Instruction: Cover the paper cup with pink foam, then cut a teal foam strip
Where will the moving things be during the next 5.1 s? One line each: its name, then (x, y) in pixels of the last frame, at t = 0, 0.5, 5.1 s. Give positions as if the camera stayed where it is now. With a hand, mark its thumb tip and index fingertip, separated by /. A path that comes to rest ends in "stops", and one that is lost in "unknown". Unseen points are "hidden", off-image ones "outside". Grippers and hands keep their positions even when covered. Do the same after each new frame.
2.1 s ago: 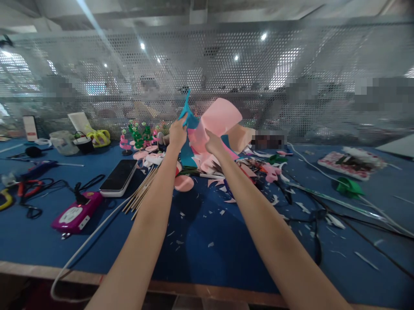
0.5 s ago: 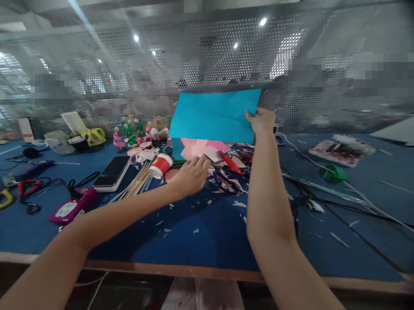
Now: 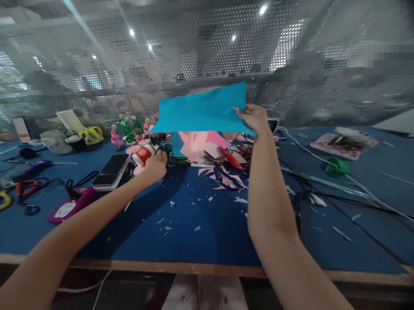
teal foam sheet: (202, 112) (198, 138) (197, 108)
left hand: (165, 164)/(170, 158) (152, 141)/(165, 140) (160, 122)/(156, 115)
right hand: (233, 109)/(233, 108) (225, 119)/(227, 117) (230, 108)/(241, 110)

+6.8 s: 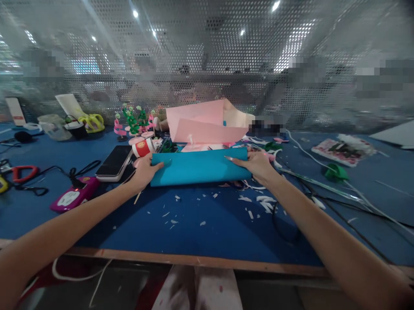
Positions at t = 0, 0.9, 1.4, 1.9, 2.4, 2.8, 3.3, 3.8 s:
right hand: (228, 159)/(231, 158) (229, 161)/(232, 158) (233, 156)/(234, 155) (240, 148)/(248, 157) (241, 150)/(245, 152) stops

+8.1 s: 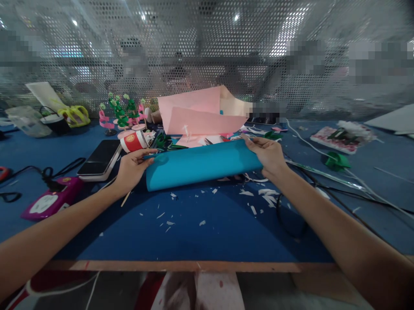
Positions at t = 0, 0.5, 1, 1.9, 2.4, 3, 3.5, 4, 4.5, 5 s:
teal foam sheet: (202, 165) (202, 165) (202, 165) (195, 174) (201, 204) (204, 207) (202, 207) (210, 203) (208, 205) (207, 206)
left hand: (157, 158)/(157, 151) (156, 158)/(158, 152) (158, 158)/(159, 153) (139, 173)/(143, 160) unknown

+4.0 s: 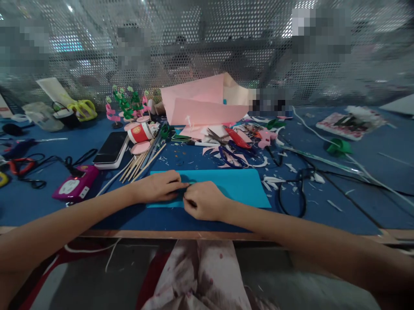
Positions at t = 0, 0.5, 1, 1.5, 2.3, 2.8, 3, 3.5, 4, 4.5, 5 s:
teal foam sheet: (210, 185) (209, 187) (208, 188) (199, 187) (203, 190) (213, 140) (202, 139) (208, 143) (192, 122) (208, 133) (207, 140)
left hand: (178, 194)/(188, 187) (178, 205)/(193, 180) (184, 206)/(191, 177) (175, 203)/(179, 172) (198, 183)/(197, 155) (195, 140)/(188, 138) (191, 139)/(184, 136) (196, 149)/(192, 152) (184, 133)/(181, 141) (198, 148)/(195, 158) (203, 155)/(197, 161)
right hand: (185, 199)/(191, 206) (188, 190)/(192, 182) (192, 192)/(192, 165) (208, 194)/(208, 162) (227, 191)/(228, 160) unknown

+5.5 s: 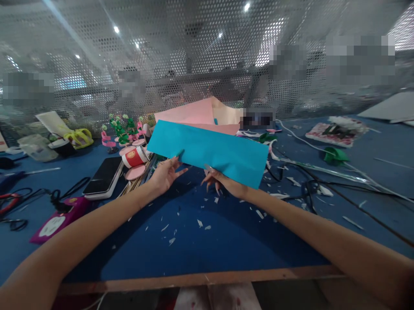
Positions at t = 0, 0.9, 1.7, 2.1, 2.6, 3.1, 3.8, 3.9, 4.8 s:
teal foam sheet: (208, 152) (213, 152) (212, 153) (207, 148) (196, 144) (205, 153) (198, 152) (198, 152) (205, 177)
left hand: (177, 156)/(175, 158) (176, 154)/(179, 160) (188, 168)/(193, 187) (184, 165)/(190, 182) (179, 159)/(183, 177) (179, 159)/(185, 163) (175, 157)/(176, 156) (176, 158)/(176, 158) (182, 159)/(177, 164)
right hand: (208, 169)/(199, 181) (214, 170)/(207, 183) (208, 168)/(199, 182) (216, 159)/(214, 174) (238, 140)/(231, 148) (239, 140)/(237, 143) (231, 149)/(232, 143) (231, 149)/(234, 145) (230, 151)/(218, 158)

